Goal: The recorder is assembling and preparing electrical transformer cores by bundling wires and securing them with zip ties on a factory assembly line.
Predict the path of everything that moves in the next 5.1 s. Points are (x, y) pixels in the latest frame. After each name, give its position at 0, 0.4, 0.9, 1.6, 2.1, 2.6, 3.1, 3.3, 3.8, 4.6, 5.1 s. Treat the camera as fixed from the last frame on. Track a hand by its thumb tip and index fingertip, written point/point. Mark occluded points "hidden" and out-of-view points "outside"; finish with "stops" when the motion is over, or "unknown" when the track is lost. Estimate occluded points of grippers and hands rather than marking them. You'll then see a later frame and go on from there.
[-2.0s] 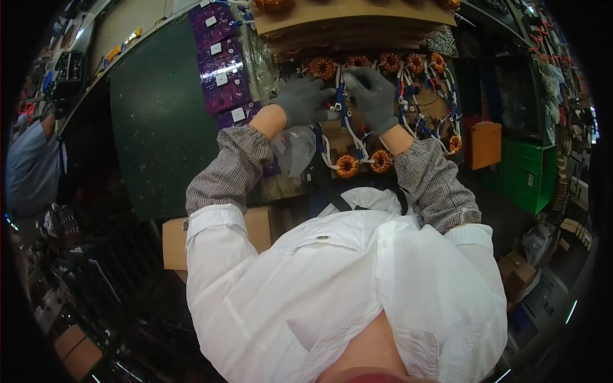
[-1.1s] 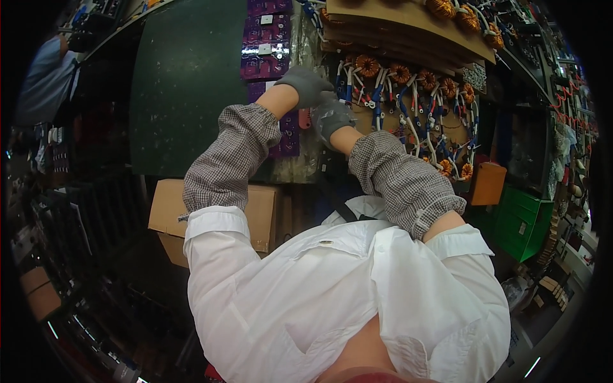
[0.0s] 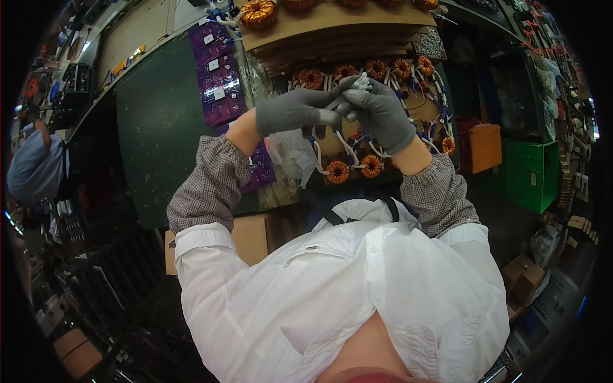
bundle of thin white sleeves: (354, 91) (338, 89) (380, 107) (399, 107) (388, 98) (370, 90) (361, 87) (357, 86) (359, 84) (373, 94) (370, 92)
left hand: (339, 119)/(347, 110) (354, 123)/(352, 125) (365, 124)/(361, 132) (327, 99)/(337, 93) (327, 102)/(341, 98) (343, 92)/(339, 77) (345, 93)/(343, 79) (339, 88)/(341, 77) (336, 91)/(333, 85) (344, 85)/(346, 86) (349, 88)/(348, 85)
right hand: (353, 92)/(343, 85) (351, 119)/(338, 84) (360, 114)/(356, 111) (389, 99)/(382, 96) (375, 96)/(372, 100) (355, 89)/(356, 92) (348, 87)/(353, 90) (341, 85)/(351, 84) (341, 83)/(349, 88) (358, 91)/(355, 90) (354, 88)/(354, 87)

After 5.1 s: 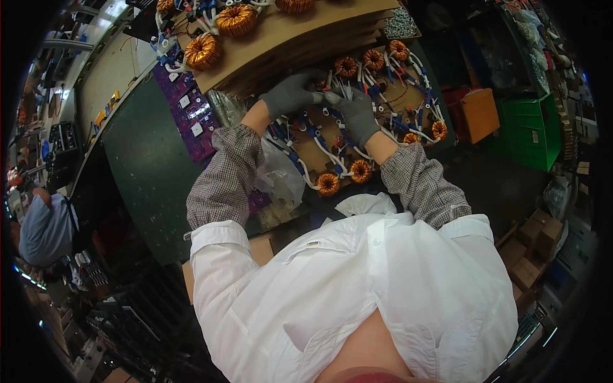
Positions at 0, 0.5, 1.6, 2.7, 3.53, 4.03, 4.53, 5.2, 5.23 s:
bundle of thin white sleeves: (346, 94) (359, 78) (398, 94) (369, 72) (358, 70) (364, 68) (370, 69) (373, 75) (377, 73)
left hand: (322, 96)/(322, 92) (317, 122)/(318, 102) (349, 88)/(344, 79) (342, 77)/(342, 65) (337, 76)/(336, 69) (337, 68)/(341, 71) (339, 76)/(338, 76) (353, 82)/(351, 66) (352, 87)/(350, 70)
right hand: (328, 94)/(329, 92) (343, 84)/(341, 86) (386, 95)/(381, 99) (355, 74)/(356, 74) (345, 71)/(358, 67) (349, 69)/(351, 70) (354, 68)/(353, 69) (357, 77)/(354, 78) (363, 74)/(360, 75)

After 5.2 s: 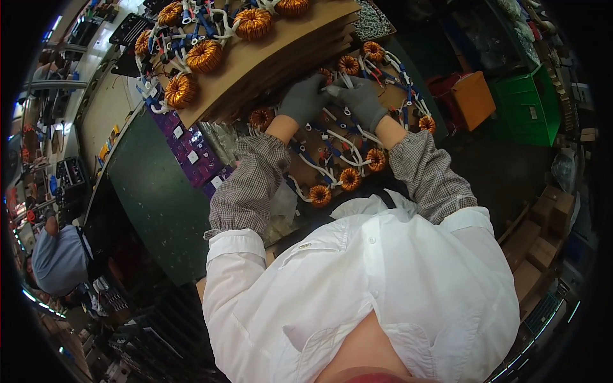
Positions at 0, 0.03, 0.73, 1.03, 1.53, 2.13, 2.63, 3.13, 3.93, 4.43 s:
bundle of thin white sleeves: (347, 82) (351, 80) (392, 91) (402, 89) (376, 73) (366, 69) (369, 67) (370, 66) (376, 68) (388, 74)
left hand: (329, 93)/(326, 77) (329, 98)/(326, 81) (354, 96)/(353, 88) (350, 94)/(345, 81) (358, 78)/(350, 64) (355, 75)/(346, 64) (345, 74)/(341, 65) (352, 75)/(352, 74) (353, 73)/(350, 66) (356, 100)/(357, 84)
right hand: (331, 88)/(329, 88) (337, 83)/(335, 84) (382, 91)/(383, 96) (387, 90)/(385, 90) (363, 75)/(366, 75) (355, 72)/(360, 70) (355, 71)/(361, 68) (359, 65)/(357, 66) (359, 68)/(358, 67) (374, 76)/(372, 76)

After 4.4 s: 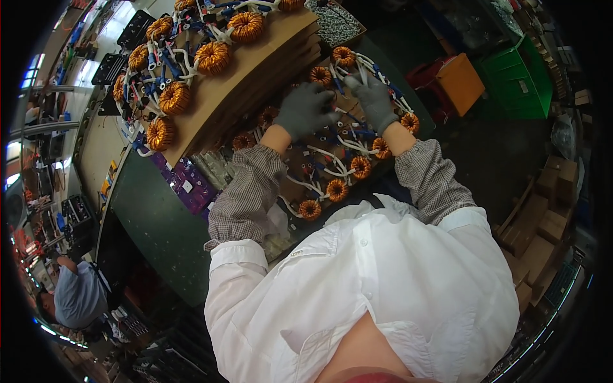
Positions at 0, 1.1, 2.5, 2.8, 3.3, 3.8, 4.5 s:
bundle of thin white sleeves: (363, 77) (381, 80) (373, 66) (378, 62) (363, 59) (366, 63) (365, 57)
left hand: (334, 110)/(333, 93) (341, 71)/(349, 59) (355, 74)/(356, 61) (347, 68)/(345, 59) (348, 75)/(348, 62) (346, 66)/(342, 55) (344, 68)/(340, 54)
right hand: (348, 81)/(347, 81) (370, 82)/(368, 81) (360, 69)/(359, 70) (361, 63)/(361, 64) (355, 63)/(360, 62) (359, 67)/(363, 71) (350, 62)/(351, 62)

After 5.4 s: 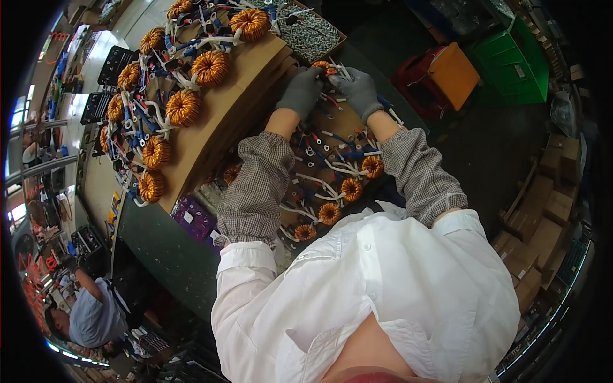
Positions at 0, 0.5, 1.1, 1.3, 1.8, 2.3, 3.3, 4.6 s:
bundle of thin white sleeves: (344, 73) (347, 73) (360, 66) (358, 67) (356, 70) (399, 68) (416, 123) (432, 123)
cardboard sheet loaded with copper coils: (315, 155) (315, 155) (315, 155) (315, 155) (315, 155) (315, 155) (314, 151) (323, 171)
left hand: (320, 81)/(320, 70) (327, 85)/(329, 84) (330, 83)/(329, 81) (327, 81)/(327, 80) (337, 85)/(335, 72) (348, 124)/(341, 99) (225, 167)/(224, 156) (224, 160)/(227, 154)
right hand: (329, 77)/(333, 73) (330, 74)/(330, 73) (340, 69)/(339, 69) (340, 70)/(339, 71) (338, 79)/(339, 73) (384, 71)/(379, 73) (408, 125)/(406, 131) (424, 122)/(414, 127)

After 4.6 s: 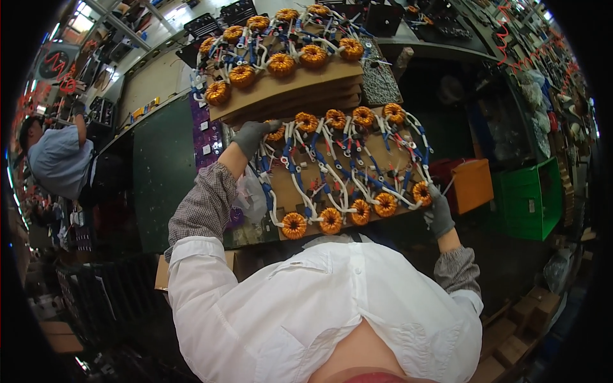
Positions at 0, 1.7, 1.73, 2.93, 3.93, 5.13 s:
cardboard sheet loaded with copper coils: (343, 170) (277, 35) (273, 37) (285, 39) (248, 37) (266, 29)
left hand: (275, 121)/(277, 121) (227, 4)/(212, 6) (229, 1)/(214, 3) (256, 6)/(251, 6) (270, 72)/(258, 51) (314, 137)/(317, 129)
right hand: (436, 184)/(426, 188) (392, 37)/(396, 43) (390, 32)/(395, 38) outside (317, 57)/(318, 29) (309, 149)/(315, 155)

